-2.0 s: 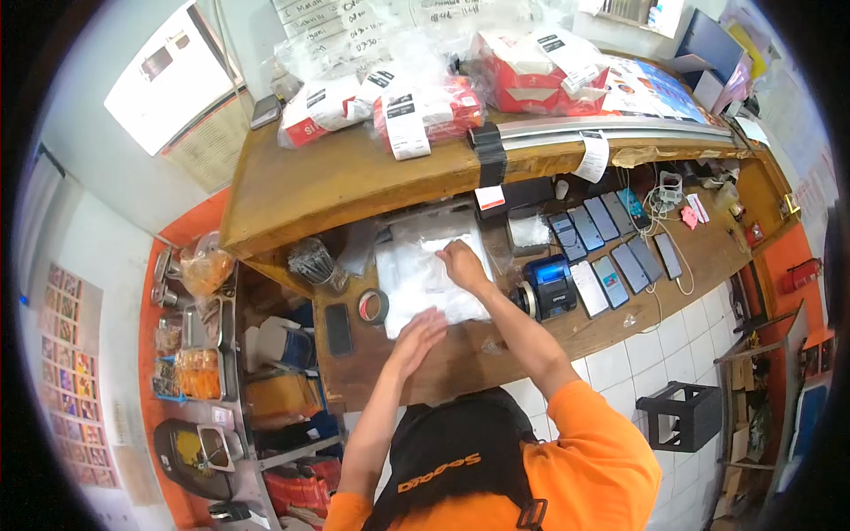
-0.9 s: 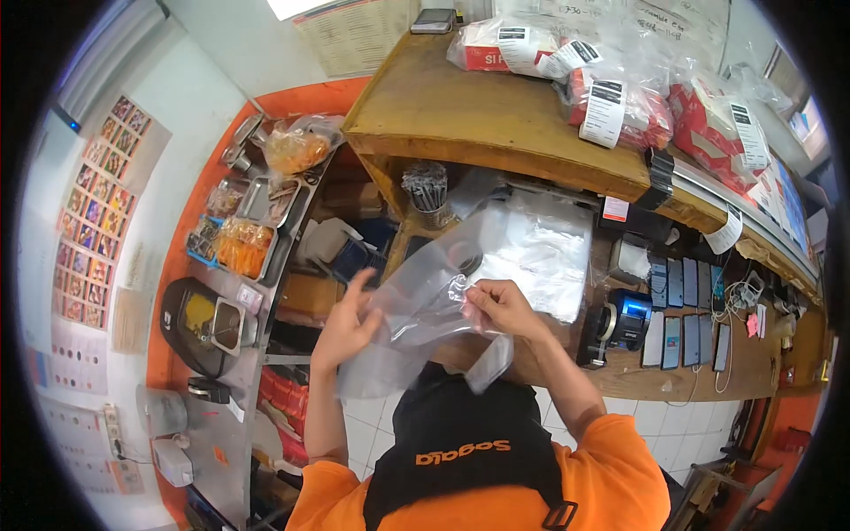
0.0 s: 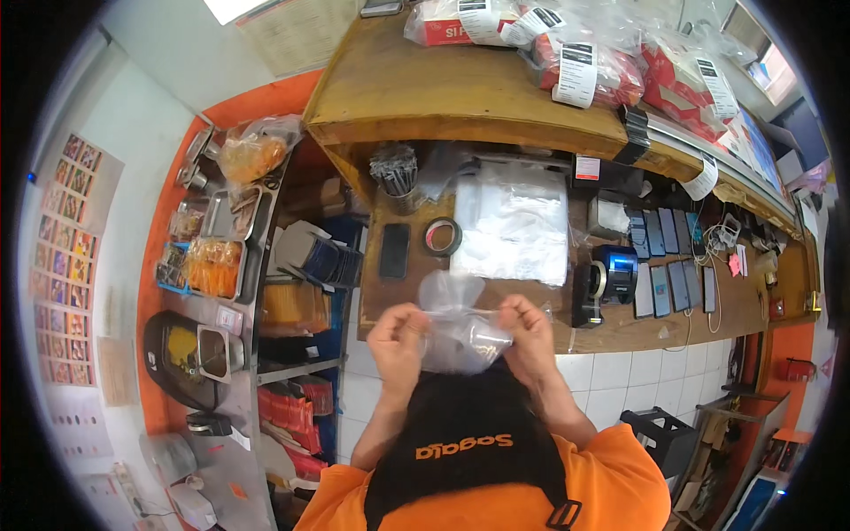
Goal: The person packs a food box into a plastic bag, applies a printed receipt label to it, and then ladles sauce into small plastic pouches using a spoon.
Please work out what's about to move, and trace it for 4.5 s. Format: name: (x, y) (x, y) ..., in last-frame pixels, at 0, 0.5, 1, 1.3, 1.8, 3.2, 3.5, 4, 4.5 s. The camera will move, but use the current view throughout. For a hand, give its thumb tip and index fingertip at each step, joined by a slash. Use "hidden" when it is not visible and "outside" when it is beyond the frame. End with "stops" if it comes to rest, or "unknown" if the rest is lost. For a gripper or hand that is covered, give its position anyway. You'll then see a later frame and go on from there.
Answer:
clear plastic bag: (458, 329) (457, 329) (452, 315) (457, 316) (449, 328) (477, 314) (466, 317) (483, 313) (486, 311)
left hand: (423, 309)/(421, 310) (389, 319)/(402, 316) (394, 318)/(379, 323) (410, 335)/(392, 321) (370, 332)/(366, 329) (426, 292)/(446, 289) (409, 291)/(409, 287) (470, 333)/(463, 288) (449, 320)/(441, 299)
right hand: (503, 307)/(498, 307) (518, 289)/(521, 299) (510, 274)/(519, 281) (512, 268)/(522, 264) (520, 312)/(516, 296) (518, 313)/(520, 301) (494, 314)/(485, 300) (514, 255)/(504, 247) (526, 186)/(525, 185)

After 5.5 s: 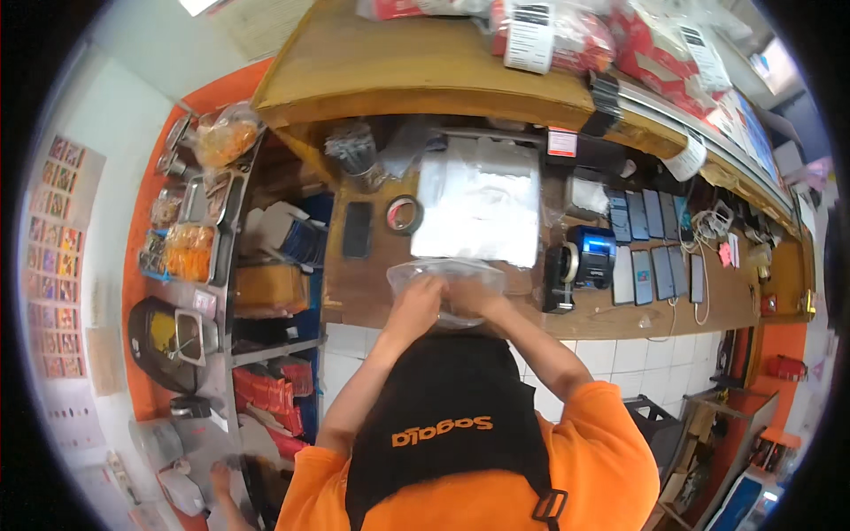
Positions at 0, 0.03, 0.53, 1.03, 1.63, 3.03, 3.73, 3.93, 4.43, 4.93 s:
clear plastic bag: (448, 285) (448, 287) (438, 297) (454, 301) (455, 304) (467, 297) stops
left hand: (431, 292)/(432, 278) (443, 296)/(446, 281) (433, 307)/(433, 299) (444, 305)/(437, 288) (454, 312)/(450, 297) (451, 312)/(456, 303) (454, 307)/(445, 269) (445, 315)/(439, 263) (440, 311)/(442, 269) (458, 298)/(458, 279)
right hand: (465, 292)/(453, 284) (464, 295)/(452, 286) (446, 299)/(437, 287) (457, 294)/(451, 288) (495, 290)/(501, 283) (470, 294)/(470, 273) (483, 289)/(477, 274) (489, 292)/(488, 274) (494, 307)/(494, 268) (479, 284)/(477, 278)

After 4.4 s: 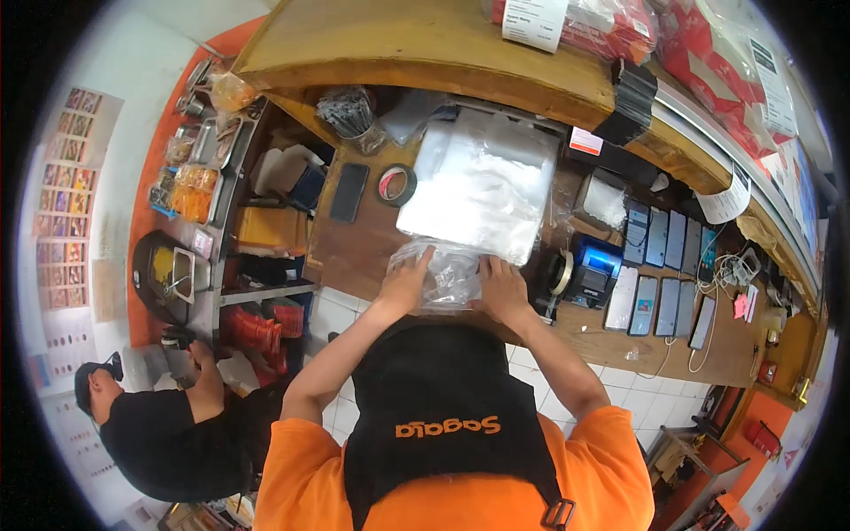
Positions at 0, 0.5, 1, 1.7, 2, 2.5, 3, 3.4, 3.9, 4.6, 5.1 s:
left hand: (419, 289)/(429, 246) (440, 280)/(445, 260) (403, 249)/(421, 223) (459, 260)/(468, 212) (454, 343)/(489, 330) (395, 313)/(393, 289) (373, 318)/(372, 302) (356, 344)/(351, 336) (354, 355)/(360, 357) stops
right hand: (476, 297)/(485, 256) (466, 269)/(465, 262) (425, 295)/(448, 229) (457, 317)/(471, 242) (571, 215)/(583, 191) (600, 202)/(608, 199) (543, 203)/(548, 199) (561, 203)/(569, 205) (554, 233)/(556, 236) (557, 231)/(555, 228) (596, 193)/(603, 187)

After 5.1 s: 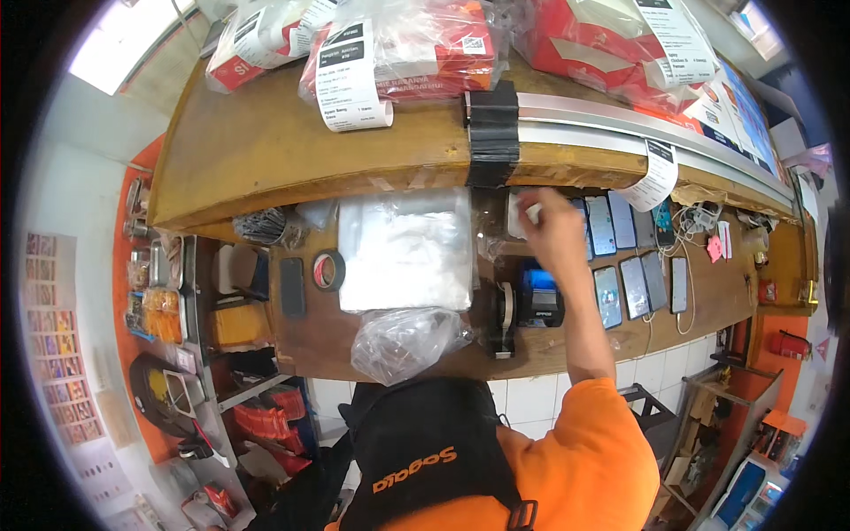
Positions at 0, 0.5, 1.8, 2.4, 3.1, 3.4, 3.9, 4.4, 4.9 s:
left hand: (351, 424)/(354, 424) (346, 414)/(349, 414) (306, 377)/(363, 344) (312, 417)/(350, 353) (347, 410)/(333, 396) (347, 426)/(337, 415) (349, 427)/(341, 420) (335, 418)/(329, 410) (339, 420)/(342, 416)
right hand: (514, 217)/(520, 207) (520, 206)/(539, 186) (376, 446)/(344, 409) (359, 477)/(335, 409) (514, 274)/(497, 267) (463, 256)/(458, 275) (405, 297)/(401, 300) (465, 289)/(463, 302) (468, 308)/(468, 301)

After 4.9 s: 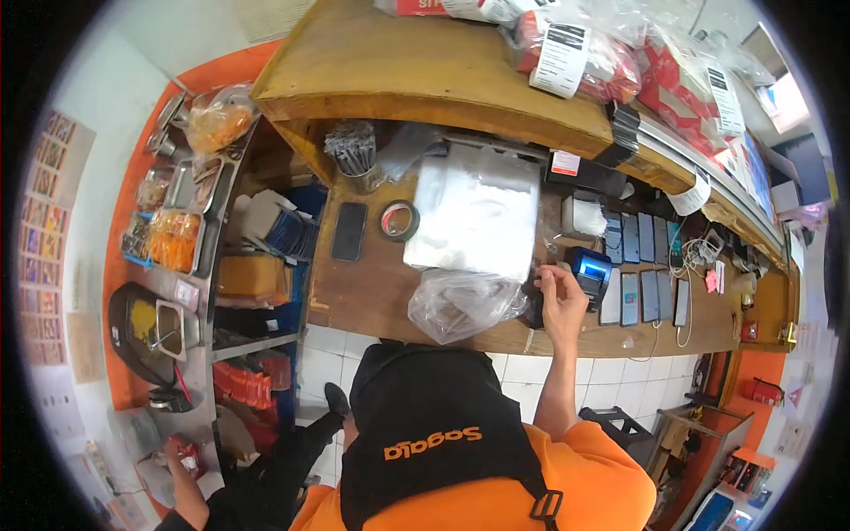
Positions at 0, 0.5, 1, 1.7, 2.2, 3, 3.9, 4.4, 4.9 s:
clear plastic bag: (464, 305) (464, 305) (464, 305) (464, 305) (464, 305) (443, 286) (459, 308) (463, 292) (463, 298)
red and white food box: (187, 459) (187, 459) (187, 459) (357, 285) (397, 305) (461, 305) (452, 278) (458, 284) (452, 290)
left hand: (346, 391)/(347, 388) (364, 401)/(369, 397) (358, 361)/(368, 356) (346, 381)/(347, 379) (351, 345)/(340, 330) (435, 323)/(399, 277) (475, 337)/(477, 334) (453, 294)/(429, 237) (441, 305)/(474, 267)
right hand: (546, 270)/(544, 265) (530, 255)/(527, 250) (457, 243)/(455, 230) (352, 323)/(367, 259) (412, 327)/(401, 246) (469, 322)/(464, 268) (444, 284)/(468, 228) (472, 291)/(498, 256) (505, 299)/(506, 298)

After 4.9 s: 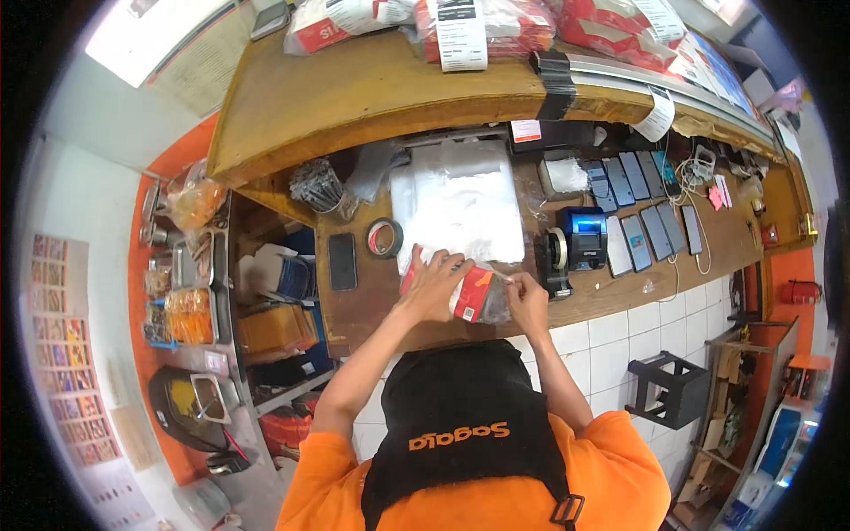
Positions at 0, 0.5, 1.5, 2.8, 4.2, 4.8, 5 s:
clear plastic bag: (467, 292) (456, 300) (451, 301) (440, 325) (448, 335) (472, 303) (461, 308)
red and white food box: (454, 288) (452, 300) (464, 294) (435, 321) (442, 317) (449, 306) (458, 304)
left hand: (449, 305)/(468, 259) (467, 320)/(456, 268) (408, 299)/(408, 297) (381, 338)/(372, 340) (361, 413)/(342, 369) (378, 352)/(350, 290) (464, 333)/(464, 283)
right hand: (509, 281)/(510, 280) (497, 314)/(503, 297) (456, 320)/(443, 276) (503, 315)/(501, 301) (536, 364)/(498, 324) (535, 318)/(524, 260) (482, 327)/(461, 289)

